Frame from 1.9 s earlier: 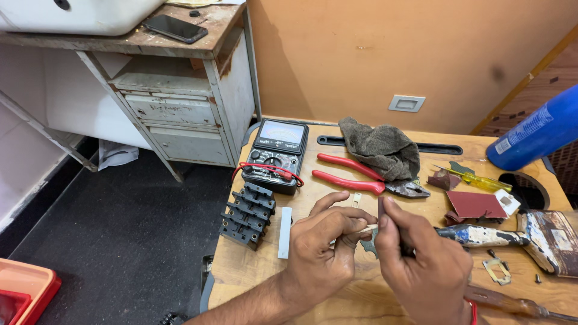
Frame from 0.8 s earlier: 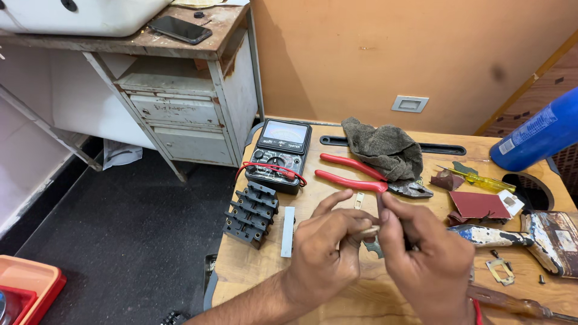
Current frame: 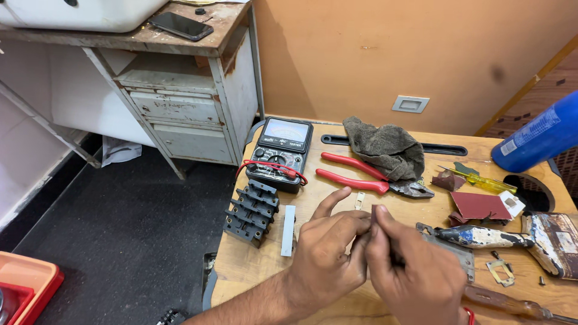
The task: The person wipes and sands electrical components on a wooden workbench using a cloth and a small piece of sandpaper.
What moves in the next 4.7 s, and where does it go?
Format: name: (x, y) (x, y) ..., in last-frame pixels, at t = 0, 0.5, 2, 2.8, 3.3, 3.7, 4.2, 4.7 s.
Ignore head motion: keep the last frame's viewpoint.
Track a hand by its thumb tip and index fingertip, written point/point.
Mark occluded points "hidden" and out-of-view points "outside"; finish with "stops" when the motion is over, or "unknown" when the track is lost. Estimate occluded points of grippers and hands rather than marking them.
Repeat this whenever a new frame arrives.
rolled maroon sandpaper: (375, 217) (391, 197) (392, 213) (391, 201) (391, 201) (380, 222) (397, 213) (399, 211)
small brass contact strip: (374, 229) (381, 226) (394, 220) (381, 229) (379, 227) (380, 230) (381, 233) (385, 226)
left hand: (368, 230)/(369, 227) (373, 233)/(369, 233) (386, 232)/(380, 222) (376, 240)/(374, 233) (373, 237)/(368, 234) (370, 237)/(371, 233) (375, 240)/(370, 238) (382, 233)/(372, 232)
right hand: (379, 224)/(386, 207) (400, 206)/(394, 193) (415, 222)/(401, 209) (391, 223)/(393, 209) (389, 222)/(392, 209) (383, 232)/(385, 219) (395, 229)/(399, 213) (409, 232)/(407, 210)

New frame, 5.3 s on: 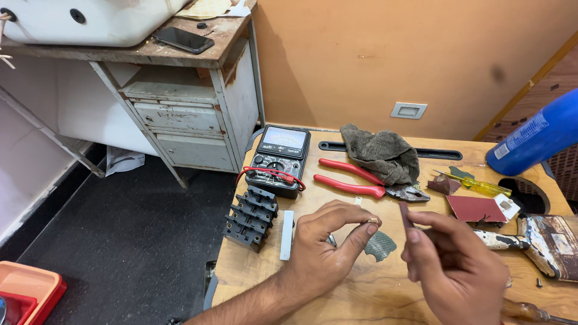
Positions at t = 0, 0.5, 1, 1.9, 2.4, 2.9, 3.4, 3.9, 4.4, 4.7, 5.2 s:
rolled maroon sandpaper: (406, 218) (379, 216) (381, 219) (379, 224) (402, 228) (379, 225) (379, 213) (384, 223) (394, 226) (401, 227) (381, 208)
small brass contact strip: (372, 221) (371, 218) (375, 222) hidden hidden hidden hidden (369, 241) (379, 240) (375, 231) (378, 236)
left hand: (374, 229)/(373, 221) (369, 225)/(370, 218) (369, 234)/(368, 226) (367, 242)/(367, 233) (367, 240)/(363, 231) (371, 238)/(365, 233) (371, 248)/(370, 239) (375, 247)/(369, 238) (376, 242)/(378, 230) (376, 237)/(374, 227) (368, 244)/(373, 236)
right hand: (412, 235)/(411, 216) (389, 228)/(384, 206) (392, 232)/(393, 209) (392, 240)/(388, 219) (419, 241)/(417, 222) (387, 238)/(389, 224) (390, 227)/(392, 212) (400, 243)/(399, 225) (388, 255)/(386, 236) (410, 245)/(414, 223) (393, 220)/(392, 200)

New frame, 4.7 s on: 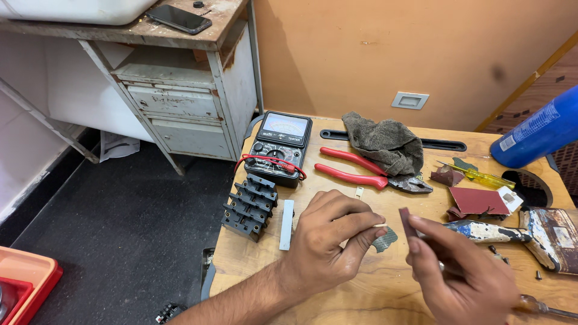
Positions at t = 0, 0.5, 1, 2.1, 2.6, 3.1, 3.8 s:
rolled maroon sandpaper: (407, 223) (388, 203) (390, 203) (393, 221) stops
small brass contact strip: (380, 226) (383, 231) (384, 236) (361, 193) hidden hidden hidden
dark grey cloth: (386, 144) (386, 144) (386, 144) (402, 155) (370, 198) (413, 209) (403, 220)
left hand: (381, 232)/(379, 222) (371, 239)/(378, 231) (378, 243)/(379, 237) (367, 203)/(366, 201) (365, 213)/(377, 208) (387, 235)/(387, 224) (402, 258)/(360, 251)
right hand: (414, 240)/(419, 219) (398, 215)/(397, 194) (400, 210)/(395, 192) (420, 170)/(427, 159) (389, 212)/(369, 179) (387, 194)/(405, 200) (409, 184)/(401, 199)

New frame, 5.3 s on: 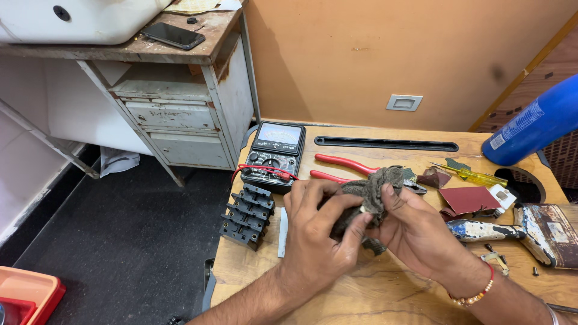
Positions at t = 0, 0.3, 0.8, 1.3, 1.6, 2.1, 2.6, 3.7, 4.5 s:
small brass contact strip: (363, 209) (357, 200) (345, 175) (340, 201) (339, 207) (313, 227) (308, 237) (308, 225) (308, 225)
dark grey cloth: (370, 199) (383, 190) (377, 162) (369, 166) (369, 166) (369, 166) (369, 166) (369, 166) (388, 158)
left hand: (366, 219)/(359, 201) (350, 210)/(344, 206) (336, 190)/(333, 181) (339, 208)/(339, 200) (327, 234)/(321, 196) (328, 285)/(315, 254) (324, 276)/(313, 251) (326, 276)/(314, 254) (338, 211)/(345, 204)
right hand: (391, 185)/(363, 189) (394, 183)/(387, 173) (388, 187)/(376, 159) (356, 212)/(349, 197) (350, 214)/(341, 193) (331, 229)/(321, 221) (328, 238)/(322, 232) (377, 207)/(371, 182) (400, 146)/(403, 139)

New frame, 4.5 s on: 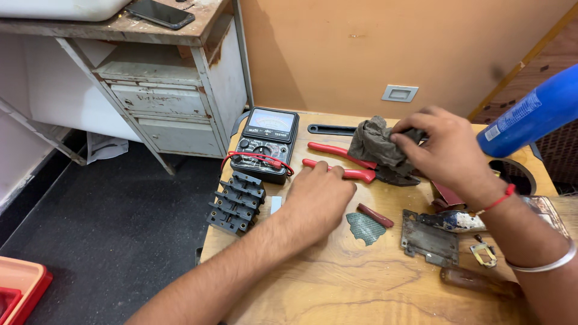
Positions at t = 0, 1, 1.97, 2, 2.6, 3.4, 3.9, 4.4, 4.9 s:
small brass contact strip: (346, 190) (346, 190) (346, 190) (346, 190) (346, 190) (346, 190) (345, 195) (348, 198) (361, 201)
left hand: (331, 202)/(338, 196) (287, 234)/(282, 184) (289, 242)/(282, 196) (289, 243)/(282, 196) (291, 237)/(283, 198) (296, 234)/(289, 190) (296, 233)/(286, 202) (299, 233)/(290, 195) (295, 233)/(291, 195)
right hand: (396, 137)/(400, 130) (305, 213)/(295, 196) (332, 217)/(329, 210) (332, 218)/(328, 212) (330, 224)/(326, 218) (359, 180)/(356, 172) (362, 203)/(343, 191) (351, 200)/(345, 191) (368, 210)/(364, 196)

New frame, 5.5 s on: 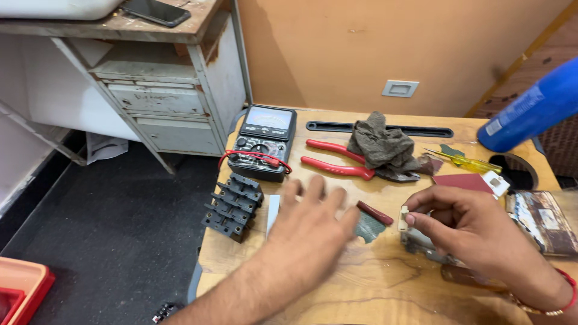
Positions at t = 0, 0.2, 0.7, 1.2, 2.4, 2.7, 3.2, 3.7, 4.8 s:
small brass contact strip: (403, 218) (403, 224) (387, 224) (379, 227) (368, 231) (372, 231) (377, 223) (382, 221) (363, 239)
left hand: (337, 237)/(344, 221) (369, 275)/(362, 234) (376, 279)/(371, 232) (349, 242)/(358, 235) (344, 235)/(349, 236) (343, 237)/(349, 235) (347, 238)/(350, 238) (348, 239)/(353, 238) (350, 236)/(351, 231)
right hand: (410, 220)/(409, 214) (414, 230)/(412, 225) (392, 227)/(394, 218) (388, 240)/(390, 231) (398, 261)/(376, 231) (400, 262)/(383, 234) (390, 253)/(383, 229) (379, 236)/(385, 226) (372, 249)/(377, 246)

